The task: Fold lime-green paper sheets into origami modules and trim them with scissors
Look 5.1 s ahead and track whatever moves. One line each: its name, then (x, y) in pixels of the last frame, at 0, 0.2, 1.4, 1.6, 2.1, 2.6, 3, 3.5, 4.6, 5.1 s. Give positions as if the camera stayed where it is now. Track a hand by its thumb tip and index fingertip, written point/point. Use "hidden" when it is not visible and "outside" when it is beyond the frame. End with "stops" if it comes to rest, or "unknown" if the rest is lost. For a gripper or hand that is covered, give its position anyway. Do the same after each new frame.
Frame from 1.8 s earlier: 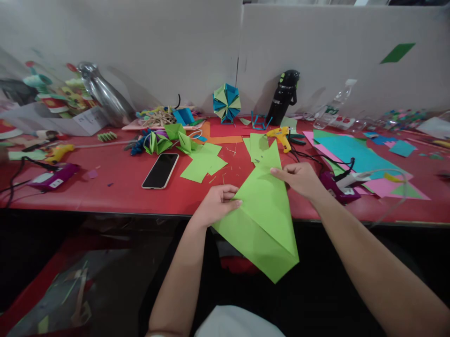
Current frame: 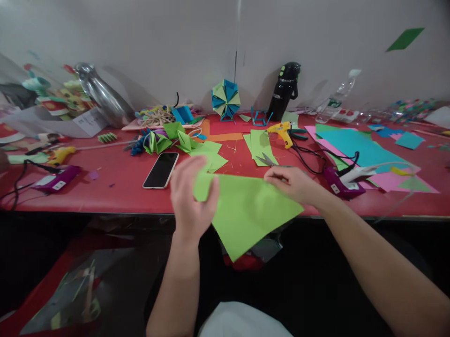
large lime-green paper sheet: (243, 208) (244, 229) (241, 177) (241, 190) (245, 179) (245, 187) (234, 161) (272, 231) (253, 179) (258, 191)
left hand: (217, 180)/(208, 162) (251, 196)/(255, 198) (208, 166)/(208, 162) (225, 179)/(223, 172) (224, 182)/(219, 173) (222, 180)/(222, 179) (221, 179)/(216, 172) (222, 182)/(231, 177) (213, 173)/(208, 168) (191, 168)/(205, 169)
right hand: (266, 178)/(267, 183) (260, 192)/(258, 197) (277, 173)/(277, 174) (273, 188)/(270, 184) (262, 179)/(262, 179) (266, 178)/(261, 168) (275, 163)/(274, 160) (270, 176)/(262, 169) (269, 173)/(262, 169) (274, 172)/(267, 167)

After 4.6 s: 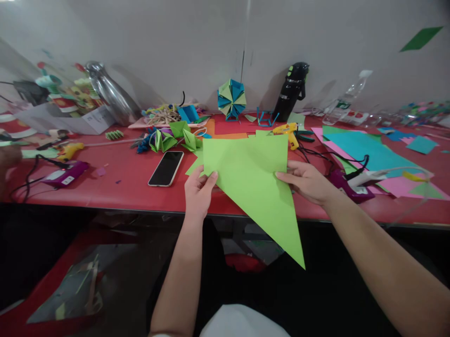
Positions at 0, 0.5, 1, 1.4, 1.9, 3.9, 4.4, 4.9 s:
large lime-green paper sheet: (259, 180) (263, 192) (258, 188) (264, 209) (256, 202) (252, 199) (250, 203) (254, 224)
left hand: (218, 173)/(213, 168) (196, 167)/(210, 169) (227, 178)/(220, 168) (219, 183)/(217, 183) (219, 174)/(212, 167) (236, 181)/(239, 183) (246, 185)/(236, 199) (252, 191)/(252, 190)
right hand: (275, 175)/(268, 170) (280, 173)/(272, 169) (272, 182)/(267, 170) (275, 188)/(267, 181) (279, 186)/(265, 184) (276, 184)/(279, 189) (278, 186)/(280, 192) (271, 194)/(277, 202)

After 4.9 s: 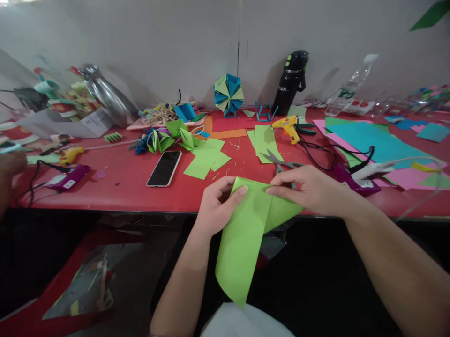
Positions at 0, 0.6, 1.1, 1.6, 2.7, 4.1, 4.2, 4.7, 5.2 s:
large lime-green paper sheet: (250, 223) (244, 212) (244, 210) (243, 217) (238, 214) (234, 211) (234, 210) (227, 193) (234, 191)
left hand: (248, 189)/(248, 188) (243, 186)/(241, 184) (244, 186)/(241, 182) (239, 185)/(237, 187) (230, 181)/(228, 182) (225, 179)/(229, 183) (223, 178)/(226, 183) (196, 170)/(201, 180) (204, 172)/(210, 178)
right hand: (268, 192)/(275, 200) (260, 200)/(270, 202) (260, 198)/(273, 201) (259, 199)/(270, 204) (265, 196)/(262, 199) (261, 194)/(264, 200) (261, 195)/(265, 200) (277, 172)/(277, 175) (279, 161)/(280, 168)

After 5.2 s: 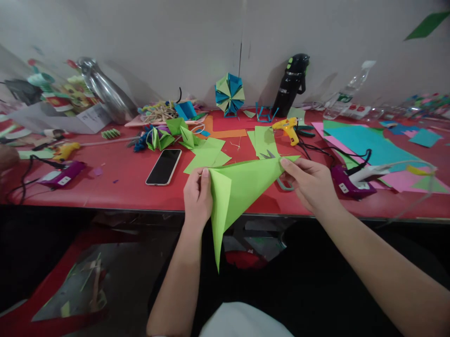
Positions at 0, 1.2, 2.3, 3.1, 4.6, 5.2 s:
large lime-green paper sheet: (236, 190) (225, 193) (244, 218) (242, 216) (248, 214) (258, 195)
left hand: (206, 170)/(212, 176) (192, 168)/(196, 173) (241, 183)/(239, 188) (248, 194)/(241, 184) (238, 186)/(228, 201) (233, 187)/(227, 198)
right hand: (281, 161)/(282, 168) (272, 188)/(270, 187) (257, 203)/(281, 205) (256, 205)/(283, 205) (262, 194)/(289, 199) (276, 179)/(286, 190)

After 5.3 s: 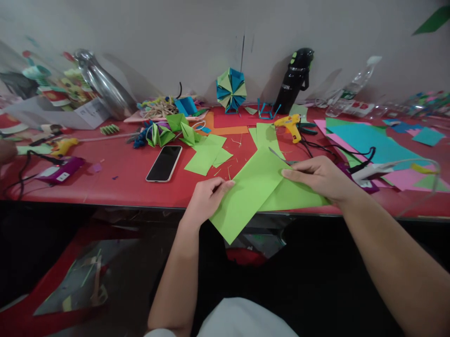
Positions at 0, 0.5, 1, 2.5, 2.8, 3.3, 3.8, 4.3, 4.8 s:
large lime-green paper sheet: (262, 189) (264, 181) (266, 182) (255, 216) (256, 215) (287, 187) (275, 195) (260, 215) (250, 205)
left hand: (234, 183)/(222, 197) (225, 183)/(223, 189) (221, 184)/(223, 190) (254, 195)/(256, 199) (254, 194)/(255, 199) (230, 194)/(230, 199) (232, 183)/(234, 180) (255, 202)/(250, 203) (251, 190)/(239, 189)

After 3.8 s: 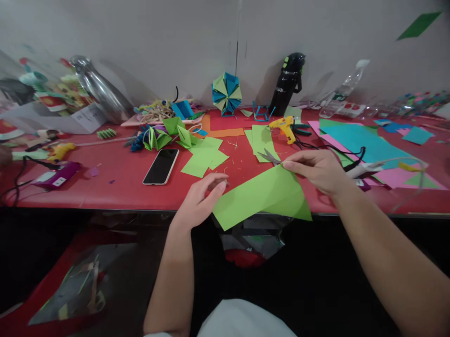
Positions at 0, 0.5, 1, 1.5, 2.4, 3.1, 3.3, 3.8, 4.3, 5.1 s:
large lime-green paper sheet: (269, 196) (254, 215) (245, 206) (242, 216) (241, 219) (244, 216) (242, 211) (250, 199) (258, 189) (268, 181)
left hand: (226, 185)/(229, 181) (250, 203)/(245, 204) (245, 191)/(234, 190) (249, 191)/(242, 185) (249, 194)/(241, 188) (250, 189)/(244, 188) (240, 180)/(241, 187) (241, 189)/(237, 189) (237, 188)/(235, 192) (231, 183)/(230, 190)
right hand: (282, 165)/(283, 166) (258, 185)/(257, 187) (268, 196)/(272, 199) (264, 202)/(267, 205) (262, 204)/(267, 207) (256, 196)/(260, 200) (257, 195)/(260, 199) (268, 184)/(272, 188) (275, 176)/(277, 180) (289, 164)/(290, 168)

